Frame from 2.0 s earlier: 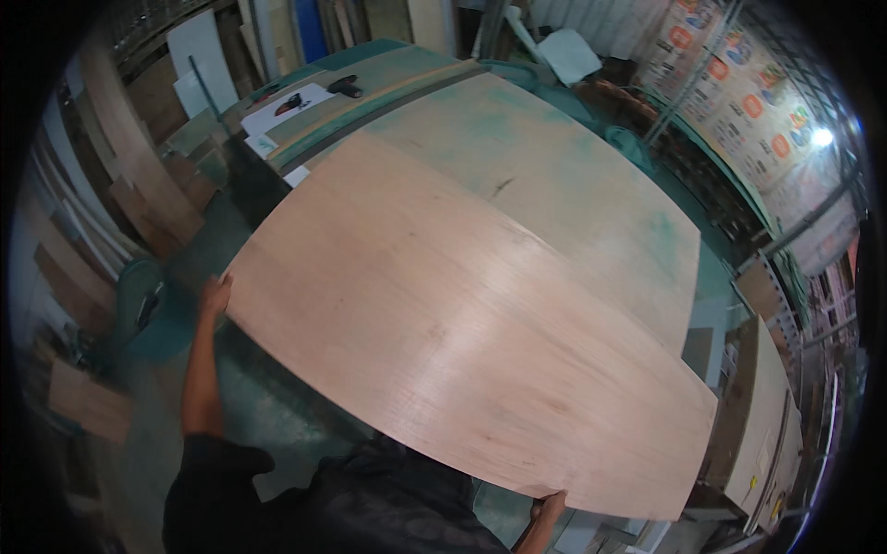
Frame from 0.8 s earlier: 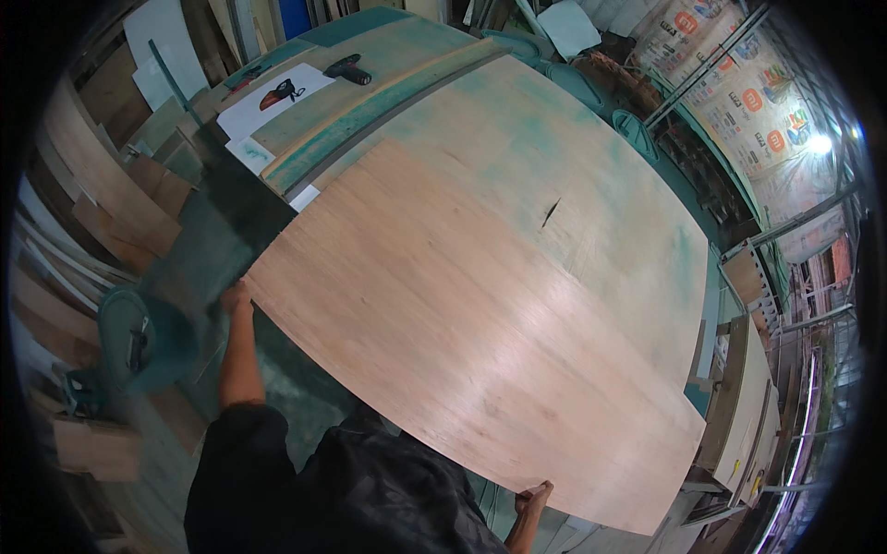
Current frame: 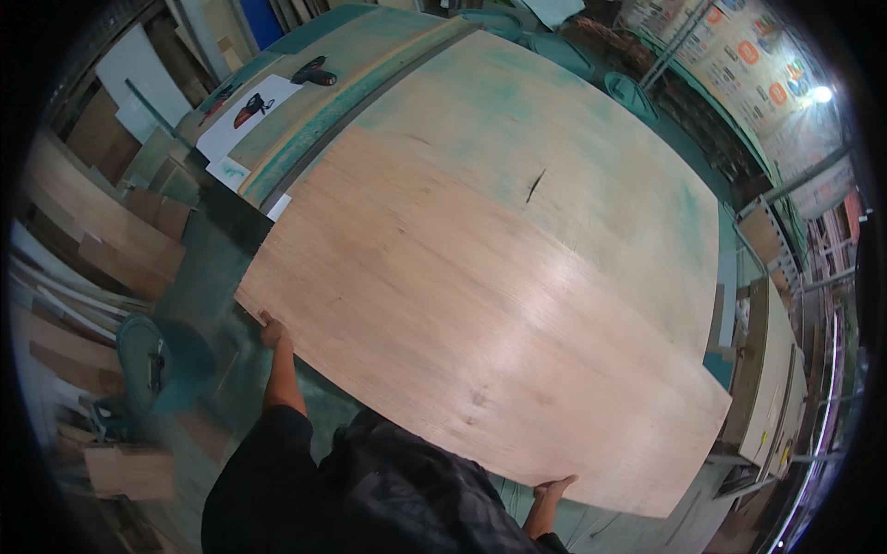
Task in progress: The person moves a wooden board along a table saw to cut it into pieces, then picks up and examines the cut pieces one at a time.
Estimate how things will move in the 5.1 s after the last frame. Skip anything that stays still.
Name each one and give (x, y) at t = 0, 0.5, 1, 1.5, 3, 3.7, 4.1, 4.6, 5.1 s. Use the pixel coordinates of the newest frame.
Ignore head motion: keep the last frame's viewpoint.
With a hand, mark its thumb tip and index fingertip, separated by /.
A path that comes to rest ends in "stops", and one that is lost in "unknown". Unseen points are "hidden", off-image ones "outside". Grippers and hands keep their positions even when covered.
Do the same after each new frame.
large plywood board: (464, 321) (457, 312) (448, 308) (453, 293) (510, 263) (533, 285) (537, 286) (549, 284) (563, 265)
left hand: (261, 307)/(277, 327) (256, 294)/(270, 316) (256, 285)/(273, 306) (258, 284)/(276, 305) (288, 240)/(271, 259) (382, 326)/(400, 286) (387, 317)/(402, 278) (390, 306)/(405, 267) (399, 288)/(417, 248)
right hand: (579, 476)/(564, 462) (578, 468)/(562, 456) (579, 465)/(561, 456) (584, 463)/(568, 450) (602, 417)/(584, 411) (575, 432)/(595, 411) (574, 425)/(591, 400) (578, 413)/(593, 389) (588, 396)/(603, 371)

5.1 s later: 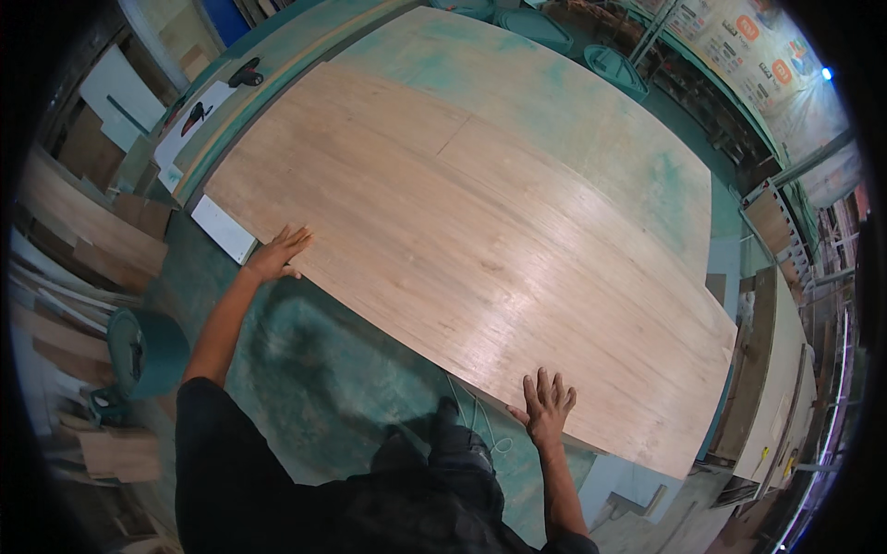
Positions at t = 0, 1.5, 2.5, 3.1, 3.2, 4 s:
large plywood board: (471, 247) (509, 169) (592, 181) (597, 182) (598, 180) (608, 174)
cut plywood panel: hidden hidden (430, 69) (442, 56) (444, 55) (382, 16)
left hand: (294, 278)/(309, 236) (362, 180)/(378, 147) (410, 127)/(422, 100) (475, 108)/(486, 81) (474, 107)/(487, 80) (346, 19)/outside

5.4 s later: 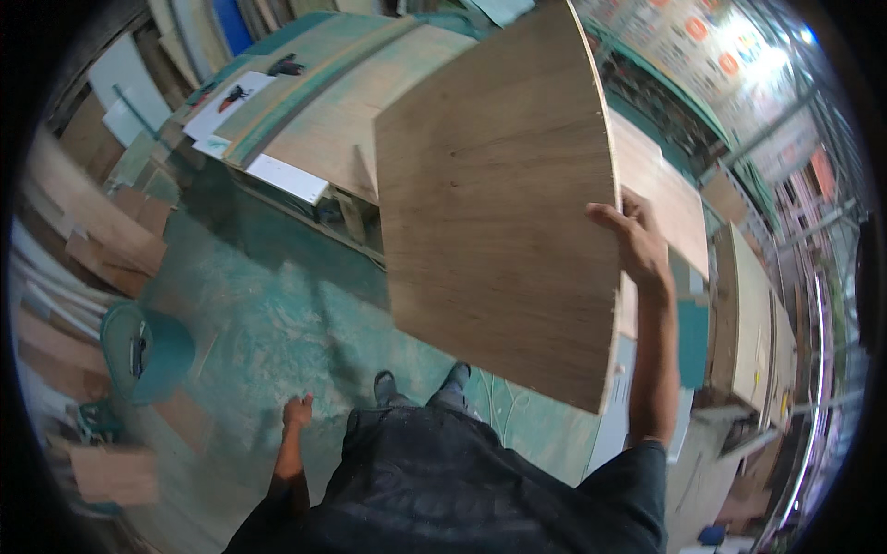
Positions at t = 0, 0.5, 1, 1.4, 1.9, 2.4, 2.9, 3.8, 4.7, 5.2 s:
large plywood board: (658, 194) (658, 194) (658, 194) (658, 194) (658, 194) (658, 194) (658, 194) (612, 199) (619, 324) (618, 322)
cut plywood panel: (499, 215) (533, 393) (549, 393) (541, 364) (558, 364) (565, 351) hidden hidden hidden hidden
left hand: (311, 395)/(304, 406) (342, 375)/(338, 381) (340, 462)/(332, 459) (378, 470)/(379, 471) (383, 493)/(385, 488) (415, 423)/(413, 426) (580, 274)/(569, 256) (579, 280)/(571, 256) (545, 293)/(540, 305) (550, 301)/(540, 306)
right hand: (597, 215)/(591, 202) (556, 412)/(558, 402) (562, 403)/(562, 396) (551, 375)/(549, 364) (571, 371)/(569, 363) (572, 382)/(575, 374) (680, 300)/(673, 306) (675, 290)/(668, 295) (588, 461)/(579, 461) (601, 476)/(581, 473)

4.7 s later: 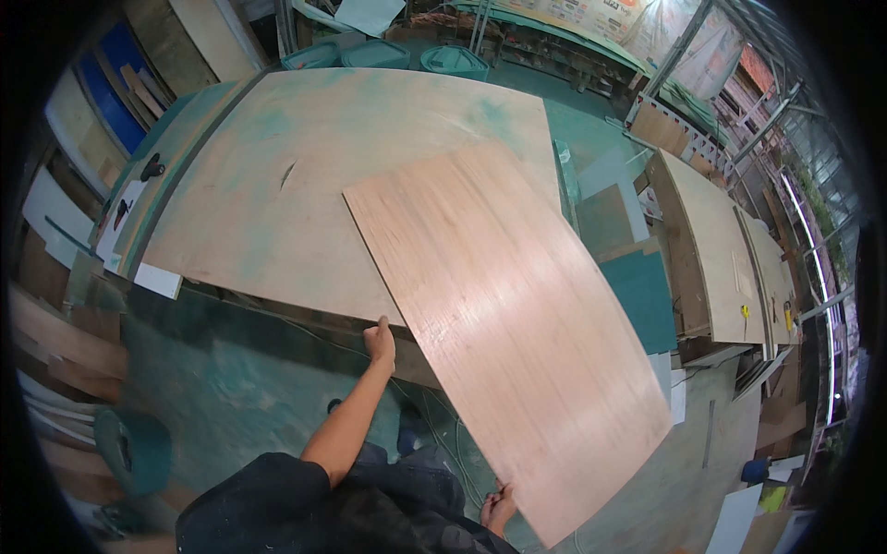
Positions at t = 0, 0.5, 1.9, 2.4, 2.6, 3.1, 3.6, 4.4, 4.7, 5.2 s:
large plywood board: (513, 319) (495, 330) (275, 349) (200, 317) (210, 303) (232, 303) (251, 300) (276, 311) (306, 328) (280, 313)
left hand: (388, 318)/(388, 332) (406, 322)/(404, 328) (255, 419)/(270, 421) (167, 363)/(181, 366) (165, 358)/(178, 363) (174, 360)/(186, 372) (170, 360)/(183, 372) (168, 357)/(179, 362) (166, 355)/(176, 366) (171, 352)/(182, 359)
right hand: (514, 484)/(503, 485) (552, 489)/(527, 489) (539, 441)/(528, 439) (410, 434)/(402, 431) (371, 422)/(362, 422) (358, 416)/(352, 418) (433, 436)/(426, 435) (427, 437)/(414, 435) (423, 433)/(412, 438) (423, 431)/(415, 429)

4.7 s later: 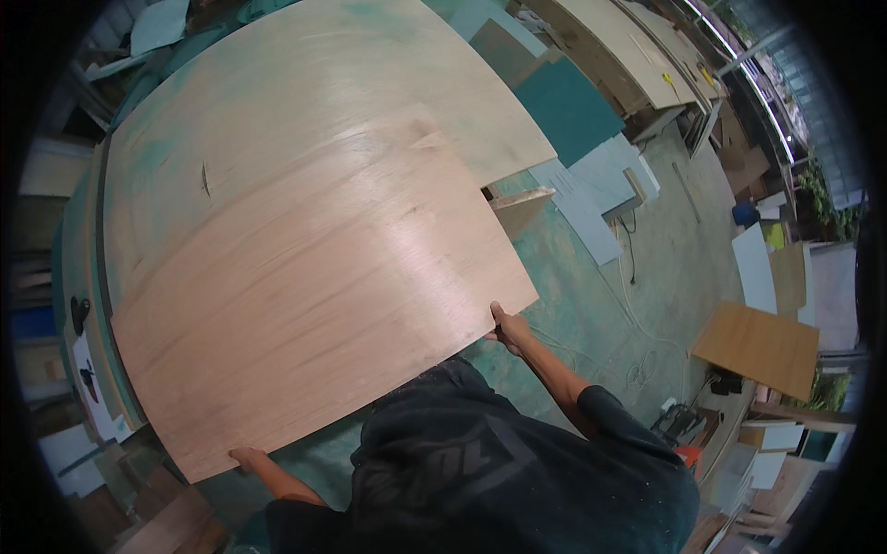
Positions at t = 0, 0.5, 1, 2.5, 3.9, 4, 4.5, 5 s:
large plywood board: (326, 298) (298, 302) (276, 305) (271, 280) (245, 267) (246, 261) (246, 252) (249, 232)
left hand: (230, 452)/(244, 452) (228, 446)/(241, 441) (236, 444)/(250, 440) (212, 422)/(222, 419) (250, 396)/(219, 368) (248, 395)/(219, 368) (249, 392)/(220, 367) (230, 369)/(203, 342)
right hand: (495, 302)/(487, 315) (495, 300)/(483, 306) (503, 295)/(492, 301) (482, 269)/(473, 278) (380, 320)/(339, 285) (381, 319)/(331, 286) (382, 312)/(326, 284) unknown

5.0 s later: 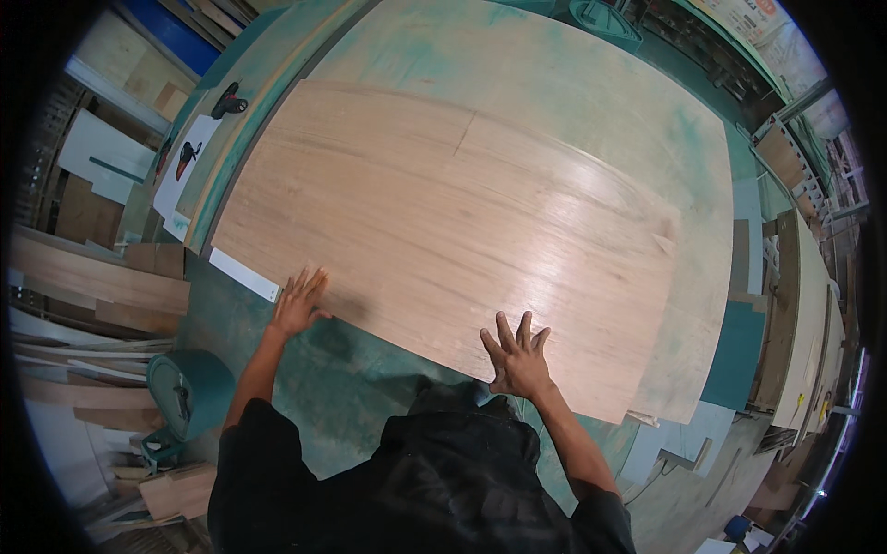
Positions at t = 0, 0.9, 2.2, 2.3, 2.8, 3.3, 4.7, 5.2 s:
large plywood board: (450, 235) (467, 207) (489, 114) (492, 111) (489, 107) (486, 105) (598, 129) (585, 126)
left hand: (326, 317)/(325, 276) (340, 271)/(341, 232) (386, 174)/(388, 139) unknown

